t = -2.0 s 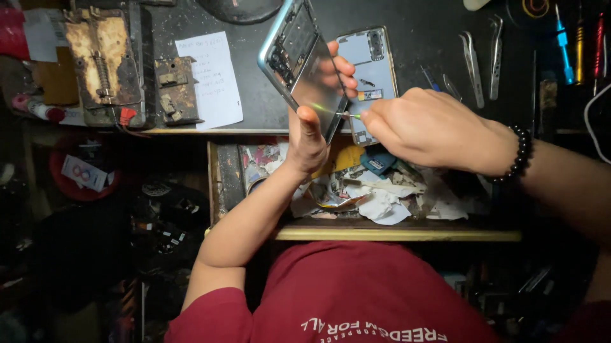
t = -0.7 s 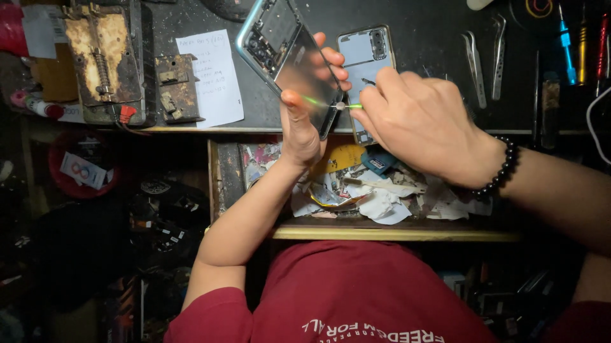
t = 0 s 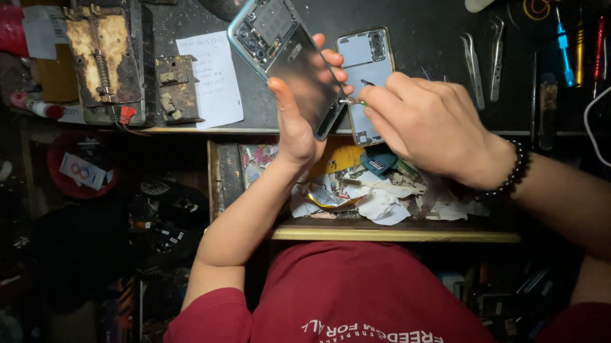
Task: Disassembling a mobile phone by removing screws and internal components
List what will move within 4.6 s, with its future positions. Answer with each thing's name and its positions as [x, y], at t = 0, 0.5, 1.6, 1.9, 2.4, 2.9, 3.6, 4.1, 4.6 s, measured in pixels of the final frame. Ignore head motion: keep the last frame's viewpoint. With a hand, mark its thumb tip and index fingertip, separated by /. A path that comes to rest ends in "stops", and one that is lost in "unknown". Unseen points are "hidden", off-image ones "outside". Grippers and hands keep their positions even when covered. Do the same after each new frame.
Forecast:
light blue phone frame: [290, 59] [297, 62] [294, 61] [299, 62] [309, 62] [318, 63] [271, 59] [289, 71] [288, 78]
green-handled blade tool: [363, 102] [350, 117] [352, 120] [347, 124] [351, 127] [345, 140] [382, 163] [366, 187] [360, 217]
left hand: [269, 84]/[323, 40] [275, 98]/[326, 45] [270, 77]/[325, 44] [277, 84]/[328, 44] [282, 78]/[341, 50] [287, 59]/[354, 54] [213, 41]/[288, 33] [239, 47]/[312, 42] [241, 52]/[295, 47]
right hand: [370, 109]/[369, 99] [341, 114]/[346, 110] [352, 116]/[345, 110] [346, 116]/[347, 116] [351, 124]/[354, 119] [356, 113]/[361, 129] [384, 174]/[375, 160] [380, 194]/[374, 188] [362, 217]/[353, 205]

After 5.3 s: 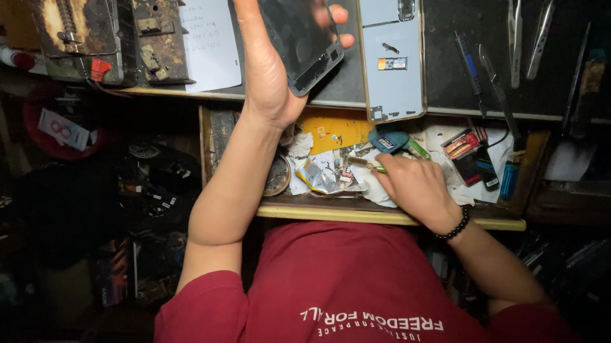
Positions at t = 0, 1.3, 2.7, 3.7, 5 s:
light blue phone frame: [301, 36] [306, 39] [307, 43] [308, 47] [309, 48]
green-handled blade tool: [378, 169] [362, 200] [346, 173] [372, 180] hidden
crumpled silver foil pouch with yellow edge: [321, 177] [321, 177] [308, 152] [314, 156] [314, 156]
left hand: outside outside/[322, 3] outside/[327, 9] [249, 5]/[329, 9] [250, 5]/[332, 10]
right hand: [375, 175]/[384, 161] [358, 205]/[353, 197] [346, 173]/[330, 158] [371, 185]/[376, 173] [377, 189]/[351, 164]

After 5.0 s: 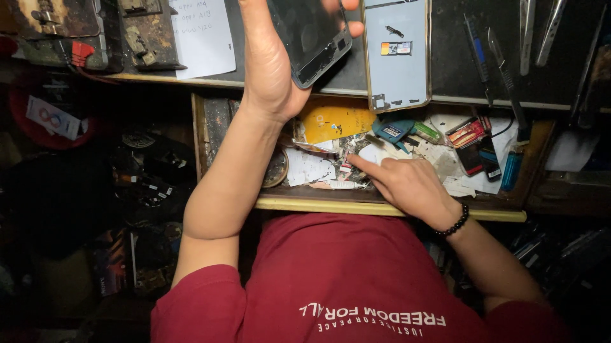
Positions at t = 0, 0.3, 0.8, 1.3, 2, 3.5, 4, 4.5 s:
crumpled white tissue: hidden hidden hidden [369, 155] [378, 156] [384, 154] stops
left hand: outside outside outside outside outside outside/[327, 4] stops
right hand: [377, 182]/[351, 157] [369, 168]/[350, 159] [362, 169]/[347, 164] [378, 168]/[373, 162] [386, 172]/[379, 163] [385, 185]/[363, 170] [379, 182]/[354, 158] [380, 176]/[360, 145]

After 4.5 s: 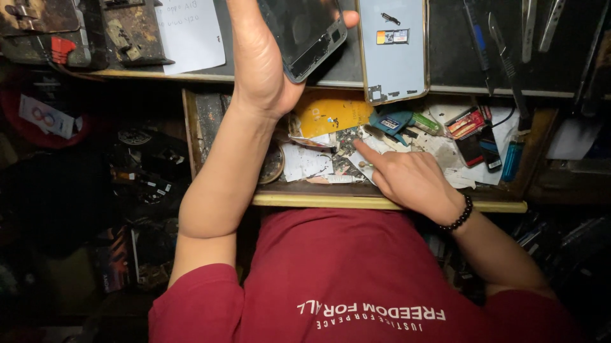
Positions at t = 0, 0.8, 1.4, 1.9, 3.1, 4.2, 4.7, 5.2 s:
green-handled blade tool: hidden hidden hidden hidden [343, 172] [469, 110] [384, 144] [363, 144]
right hand: [378, 170]/[357, 140] [377, 179]/[352, 154] [373, 177]/[354, 147] [374, 184]/[358, 160] [347, 176]/[332, 141] [453, 112]/[453, 85] [388, 154]/[380, 135] [369, 152]/[367, 139]

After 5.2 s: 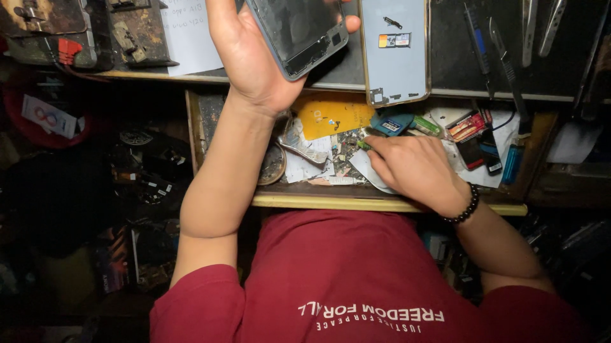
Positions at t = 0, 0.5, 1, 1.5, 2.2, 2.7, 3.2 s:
light blue phone frame: [300, 31] [299, 10] outside [295, 0] [297, 5] outside outside
green-handled blade tool: [366, 146] [456, 93] [431, 40] [404, 37] [404, 41] [399, 65] [340, 91]
right hand: [371, 154]/[370, 141] [454, 101]/[440, 81] [412, 55]/[423, 20] [401, 39]/[421, 39] [401, 40]/[418, 39] [412, 85]/[397, 57] [360, 104]/[347, 83]

